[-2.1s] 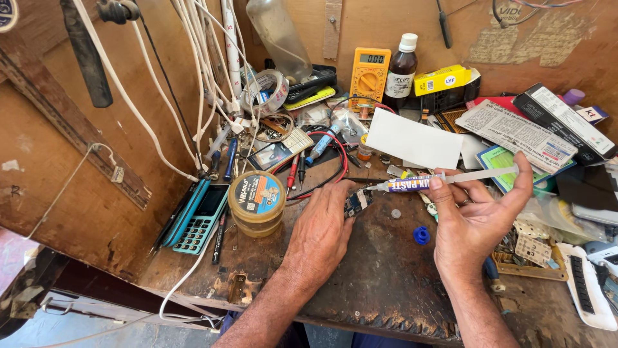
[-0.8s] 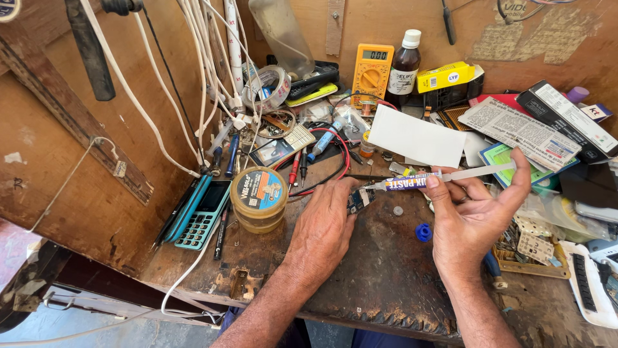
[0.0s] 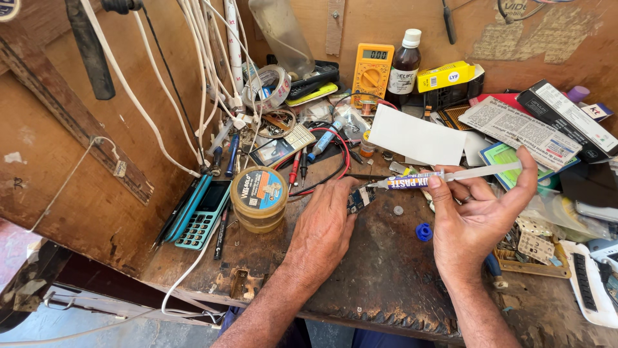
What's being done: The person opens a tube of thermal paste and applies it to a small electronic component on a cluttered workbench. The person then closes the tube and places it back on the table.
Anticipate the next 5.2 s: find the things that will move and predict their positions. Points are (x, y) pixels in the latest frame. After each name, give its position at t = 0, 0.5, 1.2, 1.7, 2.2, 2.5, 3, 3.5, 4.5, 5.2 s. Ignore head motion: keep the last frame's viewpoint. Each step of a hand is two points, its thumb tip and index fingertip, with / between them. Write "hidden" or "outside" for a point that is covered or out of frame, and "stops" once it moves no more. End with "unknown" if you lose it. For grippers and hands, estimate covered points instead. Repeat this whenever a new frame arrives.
purple-labelled flux paste syringe: (409, 181) (412, 180) (410, 182) (411, 182) (414, 184) (410, 184) (404, 188) stops
translucent white plunger rod: (483, 171) (486, 172) (484, 173) (486, 174) (490, 177) (483, 179) (469, 183) (451, 185) (459, 184) (459, 182)
right hand: (437, 177)/(519, 157) (440, 176)/(520, 158) (438, 180)/(519, 159) (441, 177)/(523, 160) (443, 182)/(524, 165) (436, 184)/(518, 166) (425, 190)/(500, 169) (412, 191)/(480, 166) (418, 191)/(488, 169) (417, 191)/(487, 167)

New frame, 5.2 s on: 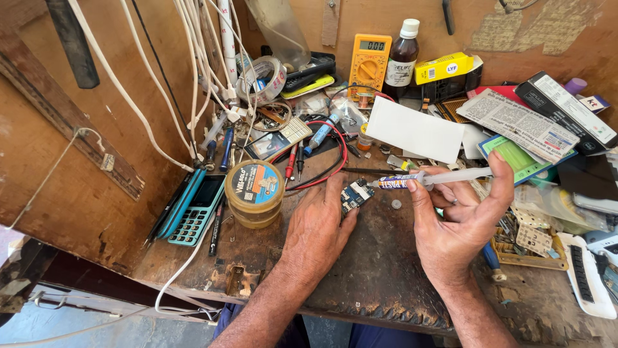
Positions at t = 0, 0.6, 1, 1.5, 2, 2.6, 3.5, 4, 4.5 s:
purple-labelled flux paste syringe: (399, 181) (402, 182) (400, 182) (401, 181) (404, 183) (405, 186) (406, 188) (409, 192) (401, 191)
translucent white plunger rod: (459, 175) (462, 177) (459, 176) (460, 174) (463, 176) (466, 179) (470, 180) (475, 182) (465, 181)
syringe needle tip: (372, 184) (374, 185) (373, 185) (374, 184) (376, 185) (377, 189) (376, 192) (378, 196) (373, 195)
right hand: (416, 184)/(488, 160) (420, 184)/(494, 162) (418, 181)/(487, 156) (420, 181)/(490, 159) (423, 183)/(491, 161) (425, 184)/(499, 161) (428, 186)/(501, 163) (432, 189)/(507, 167) (424, 190)/(497, 166)

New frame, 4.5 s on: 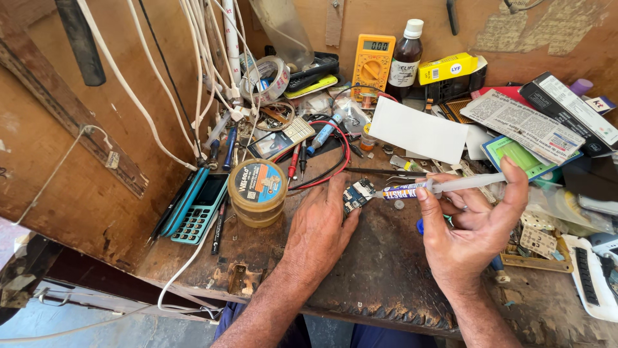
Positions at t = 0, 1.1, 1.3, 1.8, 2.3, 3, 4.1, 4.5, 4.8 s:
purple-labelled flux paste syringe: (404, 191) (408, 193) (409, 194) (416, 188) (412, 186) (416, 191) stops
translucent white plunger rod: (468, 182) (473, 182) (474, 183) (482, 179) (474, 176) (482, 180) (490, 181) stops
left hand: (354, 213)/(344, 177) (355, 212)/(344, 174) (355, 211)/(342, 174) (354, 213)/(343, 174) (354, 211)/(344, 175) (355, 212)/(343, 173) (360, 209)/(347, 197) stops
right hand: (427, 190)/(501, 166) (432, 191)/(508, 165) (431, 192)/(506, 166) (440, 187)/(516, 165) (434, 185)/(508, 158) (440, 188)/(515, 164) (446, 186)/(525, 168) stops

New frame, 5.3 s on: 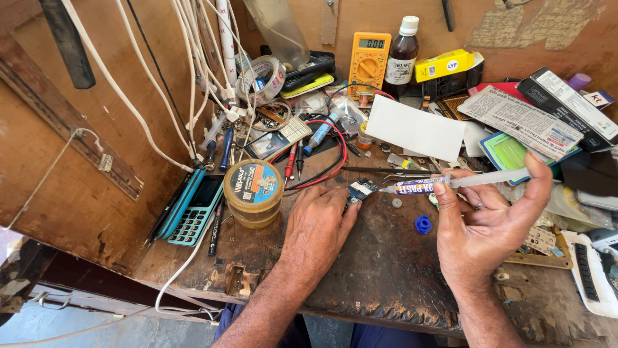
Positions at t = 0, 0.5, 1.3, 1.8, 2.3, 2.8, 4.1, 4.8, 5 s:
purple-labelled flux paste syringe: (419, 186) (441, 174) (406, 171) (378, 171) (353, 201) (352, 204) (424, 211) (413, 213) (413, 214)
translucent white plunger rod: (490, 178) (525, 177) (469, 195) (470, 192) (470, 198) hidden (473, 199) stops
small phone circuit board: (357, 192) (370, 190) (370, 190) (370, 190) (370, 190) (370, 190) (360, 184) stops
syringe needle tip: (386, 189) (399, 170) (367, 157) (357, 137) (381, 180) (382, 185) (388, 191) (379, 194) (379, 195)
left hand: (356, 206)/(344, 192) (364, 204)/(355, 184) (407, 164)/(409, 173) (385, 161)/(385, 174) (362, 206)/(351, 194) (357, 213)/(349, 199) (351, 202)/(342, 160) (351, 200)/(348, 159) (351, 200)/(348, 158)
right hand: (445, 183)/(526, 164) (477, 171)/(551, 165) (477, 200)/(491, 194) (485, 197)/(500, 188) (437, 202)/(456, 190) (407, 208)/(418, 196) (411, 209)/(416, 197) (402, 215)/(406, 200) (401, 216)/(405, 201)

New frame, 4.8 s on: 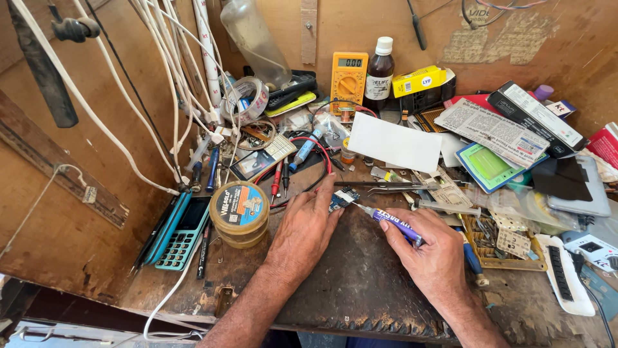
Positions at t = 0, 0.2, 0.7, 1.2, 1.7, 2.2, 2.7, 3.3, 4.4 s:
purple-labelled flux paste syringe: (396, 224) (396, 225) (394, 228) (396, 225) (412, 219) (404, 206) (376, 216) (341, 227) (345, 239)
small phone circuit board: (340, 201) (340, 201) (341, 202) (341, 202) (341, 205) (342, 213) (339, 213) stops
syringe needle tip: (363, 207) (363, 208) (363, 210) (366, 208) (381, 194) (393, 181) (371, 188) (366, 206) (374, 220)
left hand: (337, 214)/(331, 175) (337, 214)/(331, 174) (337, 214)/(329, 175) (337, 216)/(329, 176) (340, 222)/(330, 175) (354, 220)/(342, 193) (381, 205)/(373, 198) (346, 226)/(342, 218) (361, 244)/(356, 229)
right hand: (386, 227)/(389, 212) (385, 227)/(389, 213) (382, 230)/(387, 215) (385, 229)/(389, 214) (401, 220)/(412, 206) (405, 219)/(419, 201) (392, 227)/(399, 212) (406, 223)/(405, 214) (372, 226)/(371, 217)

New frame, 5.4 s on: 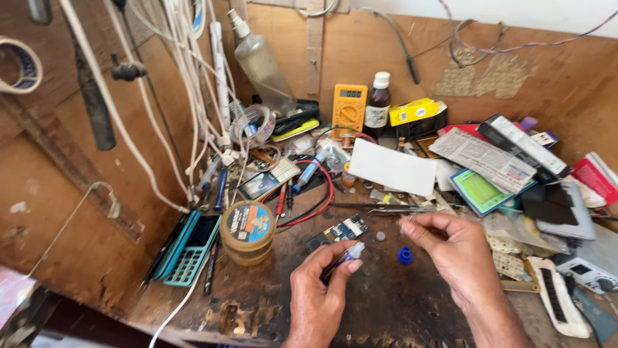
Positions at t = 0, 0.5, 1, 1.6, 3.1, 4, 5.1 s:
purple-labelled flux paste syringe: (343, 259) (341, 259) (341, 258) (345, 258) (335, 215) (324, 185) (267, 124)
syringe needle tip: (406, 221) (372, 261) (372, 261) (372, 261) (372, 261) hidden hidden
small round grey cap: (380, 236) (380, 236) (370, 232) (364, 235) (342, 196) (322, 170) hidden
left hand: (355, 262)/(353, 248) (356, 262)/(351, 243) (357, 262)/(350, 239) (360, 263)/(353, 240) (339, 223)/(331, 209) (337, 187)/(328, 189) (277, 160)/(276, 148)
right hand: (404, 227)/(402, 221) (383, 241)/(387, 231) (375, 241)/(371, 225) (375, 239)/(362, 225) (381, 238)/(385, 228) (354, 213)/(353, 204) (364, 215)/(364, 214)

